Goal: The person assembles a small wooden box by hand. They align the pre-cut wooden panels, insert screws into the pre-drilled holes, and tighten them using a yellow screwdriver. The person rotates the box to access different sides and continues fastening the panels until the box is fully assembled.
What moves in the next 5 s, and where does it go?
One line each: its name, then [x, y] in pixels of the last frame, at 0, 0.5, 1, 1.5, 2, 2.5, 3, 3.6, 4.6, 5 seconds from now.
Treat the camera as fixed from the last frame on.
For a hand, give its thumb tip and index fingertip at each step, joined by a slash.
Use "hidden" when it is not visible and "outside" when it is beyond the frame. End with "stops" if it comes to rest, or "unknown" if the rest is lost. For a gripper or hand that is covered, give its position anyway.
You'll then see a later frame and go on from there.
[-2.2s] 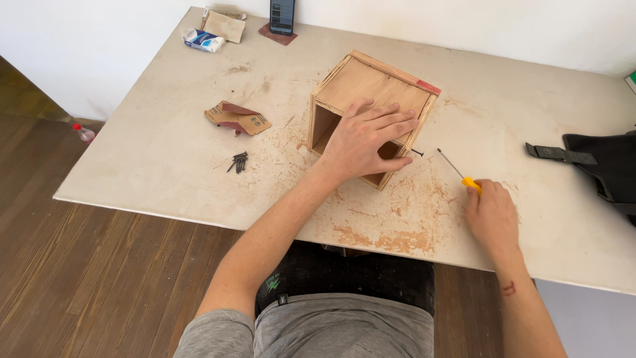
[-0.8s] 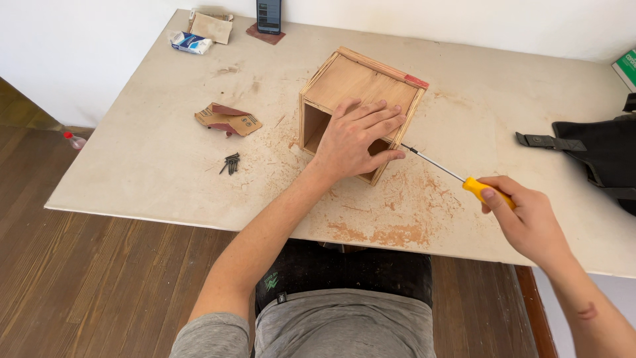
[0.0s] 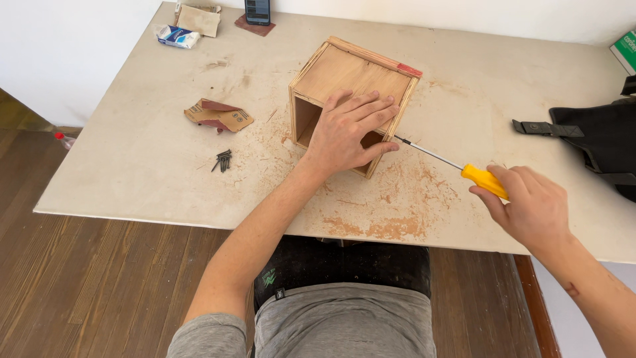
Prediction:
left hand: [401, 145]/[398, 109] [401, 145]/[397, 110] [402, 143]/[398, 110] [398, 135]/[397, 110] [397, 134]/[395, 111] [397, 136]/[396, 111] [396, 135]/[395, 111] [399, 146]/[373, 107] [394, 139]/[378, 110] [395, 139]/[378, 110]
right hand: [475, 189]/[494, 171] [476, 190]/[495, 170] [481, 180]/[490, 169] [475, 179]/[485, 175] [474, 177]/[484, 186] [474, 163]/[480, 184] [477, 159]/[485, 185] [463, 184]/[473, 167] [465, 182]/[481, 171] [464, 188]/[478, 172]

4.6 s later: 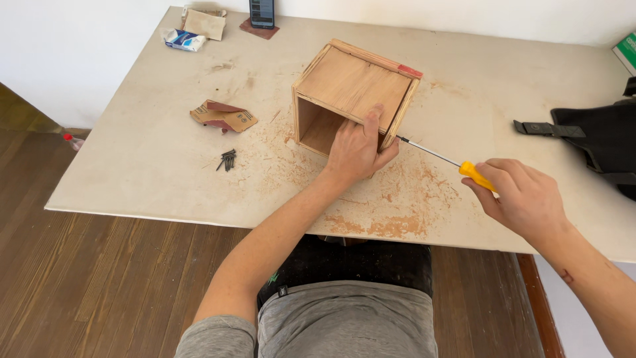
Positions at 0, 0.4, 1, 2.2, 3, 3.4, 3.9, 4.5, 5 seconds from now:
small wooden box: [354, 105] [354, 106] [355, 105] [357, 106] [355, 104] [355, 106] [356, 107] [361, 118] [367, 113]
yellow-handled screwdriver: [463, 167] [461, 168] [463, 162] [461, 169] [457, 168] [459, 169] [460, 169] [447, 197] [462, 187]
black screw: [400, 137] [400, 137] [400, 135] [403, 139] [399, 137] [400, 138] [401, 138] [387, 159] [410, 139]
left hand: [396, 138]/[380, 109] [397, 137]/[380, 109] [338, 80]/[324, 87] [336, 81]/[325, 49] [336, 78]/[323, 46] [335, 81]/[323, 49] [335, 81]/[324, 49] [335, 87]/[337, 57] [345, 75]/[348, 41]
right hand: [465, 179]/[481, 168] [465, 186]/[479, 170] [466, 171]/[476, 156] [473, 164]/[482, 180] [460, 182]/[470, 173] [470, 163]/[480, 175] [463, 183]/[470, 172] [460, 201]/[459, 208] [476, 189]/[473, 207]

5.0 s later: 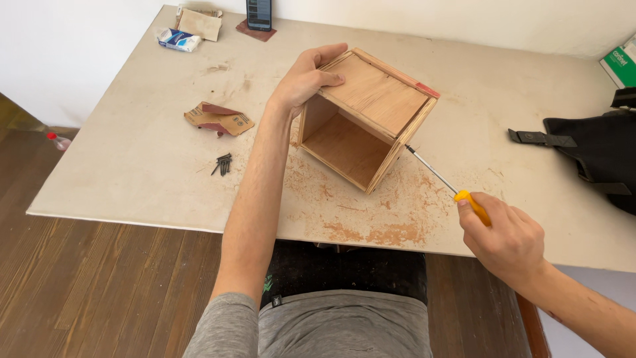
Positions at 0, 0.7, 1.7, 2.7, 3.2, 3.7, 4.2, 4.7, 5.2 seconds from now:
yellow-handled screwdriver: [458, 195] [465, 190] [459, 181] [461, 182] [458, 181] [462, 178] [457, 185] [460, 184] [462, 179]
left hand: [342, 80]/[346, 47] [341, 85]/[354, 51] [338, 87]/[353, 56] [338, 86]/[354, 61] [336, 83]/[354, 61] [336, 84]/[353, 64] [337, 87]/[352, 69] stops
right hand: [472, 196]/[470, 214] [465, 205]/[477, 198] [464, 189]/[470, 183] [464, 195]/[476, 185] [461, 187]/[475, 191] [470, 196]/[470, 182] [464, 196]/[469, 192] [468, 182]/[477, 191] [464, 193]/[474, 182]

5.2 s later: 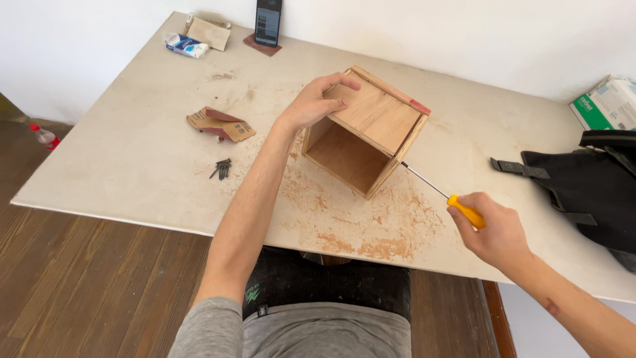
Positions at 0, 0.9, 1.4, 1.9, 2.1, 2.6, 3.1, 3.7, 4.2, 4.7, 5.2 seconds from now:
right hand: [453, 214]/[463, 204] [458, 203]/[460, 205] [454, 212]/[460, 208] [451, 206]/[465, 200] [458, 204]/[468, 208] [453, 213]/[464, 203] [455, 199]/[469, 210] [460, 205]/[467, 194] [457, 204]/[464, 202] [454, 202]/[463, 200] [452, 204]/[464, 203]

